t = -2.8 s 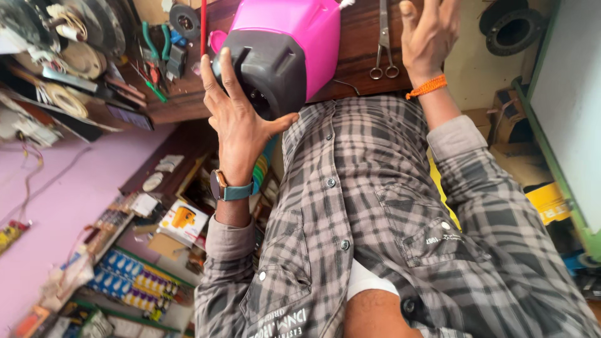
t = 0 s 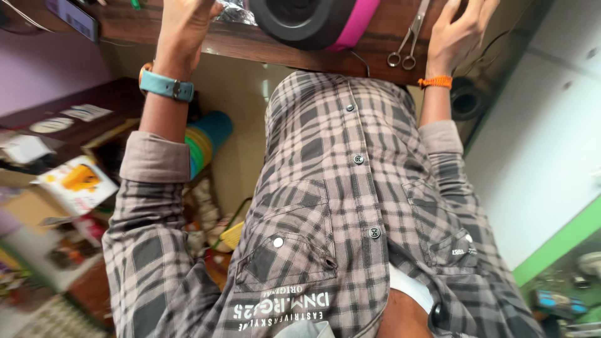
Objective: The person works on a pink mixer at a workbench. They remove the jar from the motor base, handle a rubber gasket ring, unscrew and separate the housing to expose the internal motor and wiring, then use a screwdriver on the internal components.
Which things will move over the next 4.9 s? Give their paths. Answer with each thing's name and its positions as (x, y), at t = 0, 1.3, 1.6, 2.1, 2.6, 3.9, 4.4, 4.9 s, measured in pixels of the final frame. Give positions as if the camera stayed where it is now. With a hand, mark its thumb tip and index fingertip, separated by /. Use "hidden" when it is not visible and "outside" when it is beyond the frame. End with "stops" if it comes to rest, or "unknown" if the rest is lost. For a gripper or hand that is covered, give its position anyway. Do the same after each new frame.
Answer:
pink mixer motor base: (352, 21) (352, 21) (352, 21) (352, 21) (352, 21) (417, 9) outside (485, 15)
black mixer top cover: (300, 17) (300, 17) (300, 17) (300, 17) (320, 12) (339, 6) (343, 18) (354, 21)
left hand: outside (268, 0)/(280, 9) outside outside (339, 81)/outside (327, 64)/outside (313, 83)/outside (330, 83)/outside
right hand: outside (412, 47)/(412, 38) (396, 48)/(402, 31) (387, 30)/(401, 8) (392, 19)/(406, 8) (431, 11)/outside (475, 49)/outside (475, 66)/(481, 9)

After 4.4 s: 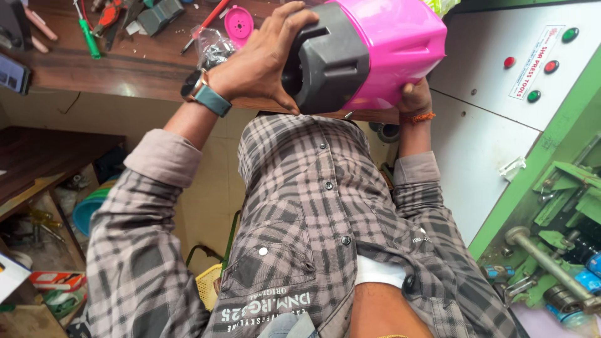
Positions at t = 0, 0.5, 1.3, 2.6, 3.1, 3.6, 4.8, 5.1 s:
pink mixer motor base: (390, 49) (399, 59) (406, 46) (324, 45) (315, 42) (314, 51) (328, 56) (331, 54)
black mixer top cover: (324, 61) (322, 63) (337, 71) (320, 24) (325, 26) (328, 33) (496, 54) (470, 79)
left hand: (293, 113)/(315, 17) (299, 112)/(315, 33) (297, 127)/(339, 18) (332, 49)/outside (329, 39)/outside (331, 35)/outside (284, 78)/(277, 56) (314, 64)/(314, 34)
right hand: (408, 83)/(398, 50) (411, 95)/(405, 56) (411, 90)/(418, 42) (363, 14)/(340, 7) (353, 34)/(362, 10) (392, 29)/outside (517, 98)/(485, 46) (478, 118)/(453, 74)

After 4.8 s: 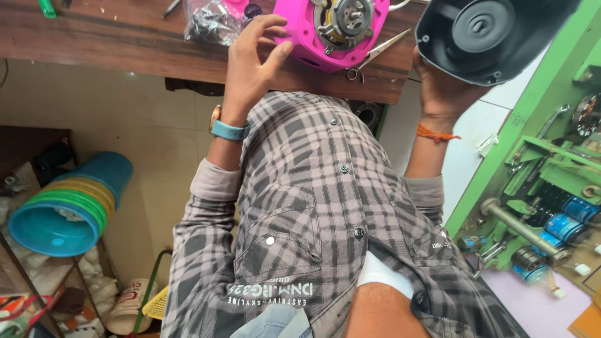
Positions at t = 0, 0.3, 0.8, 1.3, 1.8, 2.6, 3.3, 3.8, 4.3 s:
black mixer top cover: (488, 30) (463, 55) (451, 67) (444, 57) (443, 63) (449, 53) (499, 47) (482, 54) (472, 67)
left hand: (290, 46)/(282, 22) (322, 32)/outside (324, 46)/outside (324, 43)/outside (293, 17)/(291, 2) (254, 16)/(256, 13) (279, 9)/(277, 7) unknown
right hand: (507, 70)/(476, 24) (470, 92)/(446, 51) (463, 107)/(443, 62) (465, 96)/(442, 50) (462, 101)/(437, 59) (480, 83)/(453, 53) (550, 75)/(517, 37) (539, 90)/(506, 48) (518, 106)/(498, 67)

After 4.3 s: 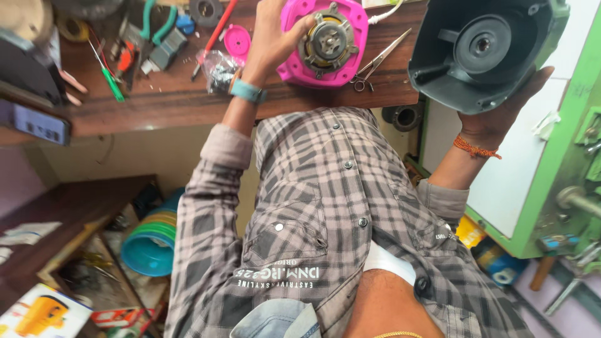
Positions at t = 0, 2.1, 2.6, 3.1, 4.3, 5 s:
black mixer top cover: (484, 47) (351, 36) (524, 9) (465, 63) (381, 94) (373, 92)
right hand: (547, 75)/(516, 39) (370, 74)/outside (563, 32)/outside (500, 83)/(477, 41) (435, 65)/(394, 59) (428, 80)/(378, 76)

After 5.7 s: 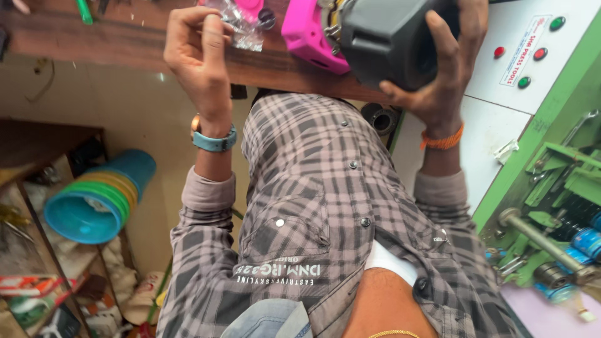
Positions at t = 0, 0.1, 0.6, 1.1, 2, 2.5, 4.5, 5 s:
pink mixer motor base: (315, 33) (315, 33) (315, 33) (315, 33) (315, 33) (324, 30) (366, 61) (359, 56)
black mixer top cover: (396, 39) (384, 34) (367, 25) (371, 20) (394, 13) (373, 21) (408, 35) (391, 32)
left hand: (216, 16)/(218, 16) (201, 33)/(204, 31) (215, 59)/(224, 60) (232, 49)/(242, 55) (297, 55)/(294, 43) (333, 46)/outside (362, 59)/(352, 51) (341, 45)/(339, 45)
right hand: (380, 84)/(434, 19) (377, 71)/(409, 8) (386, 61)/(375, 6) (380, 58)/outside (415, 56)/outside (409, 53)/(439, 16) (420, 75)/outside (399, 78)/outside

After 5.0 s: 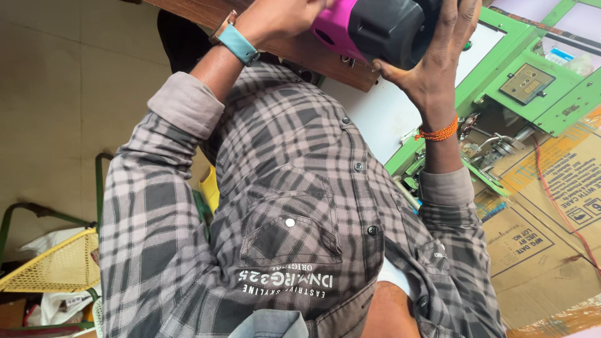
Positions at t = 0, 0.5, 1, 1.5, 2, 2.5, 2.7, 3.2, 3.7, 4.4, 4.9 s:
pink mixer motor base: (338, 26) (341, 4) (365, 4) (383, 3) (437, 31) (450, 13) (452, 7) (451, 16) (424, 19) (414, 34) (449, 56)
black mixer top cover: (394, 28) (407, 28) (407, 28) (413, 23) (416, 2) (409, 4) outside (376, 6) (338, 8) hidden hidden
left hand: (326, 6)/(319, 3) outside (404, 80)/(485, 8) (390, 87)/(487, 11) (410, 72)/outside (416, 60)/outside (427, 66)/outside (362, 74)/outside (331, 56)/outside (334, 0)/outside unknown
right hand: (381, 74)/outside (454, 70)/(501, 40) (361, 40)/(358, 21) (383, 28)/(364, 9) (396, 11)/(381, 4) (407, 24)/outside (405, 21)/outside (416, 52)/(414, 16) (421, 65)/(424, 42) (381, 87)/(380, 80) (401, 116)/(408, 90)

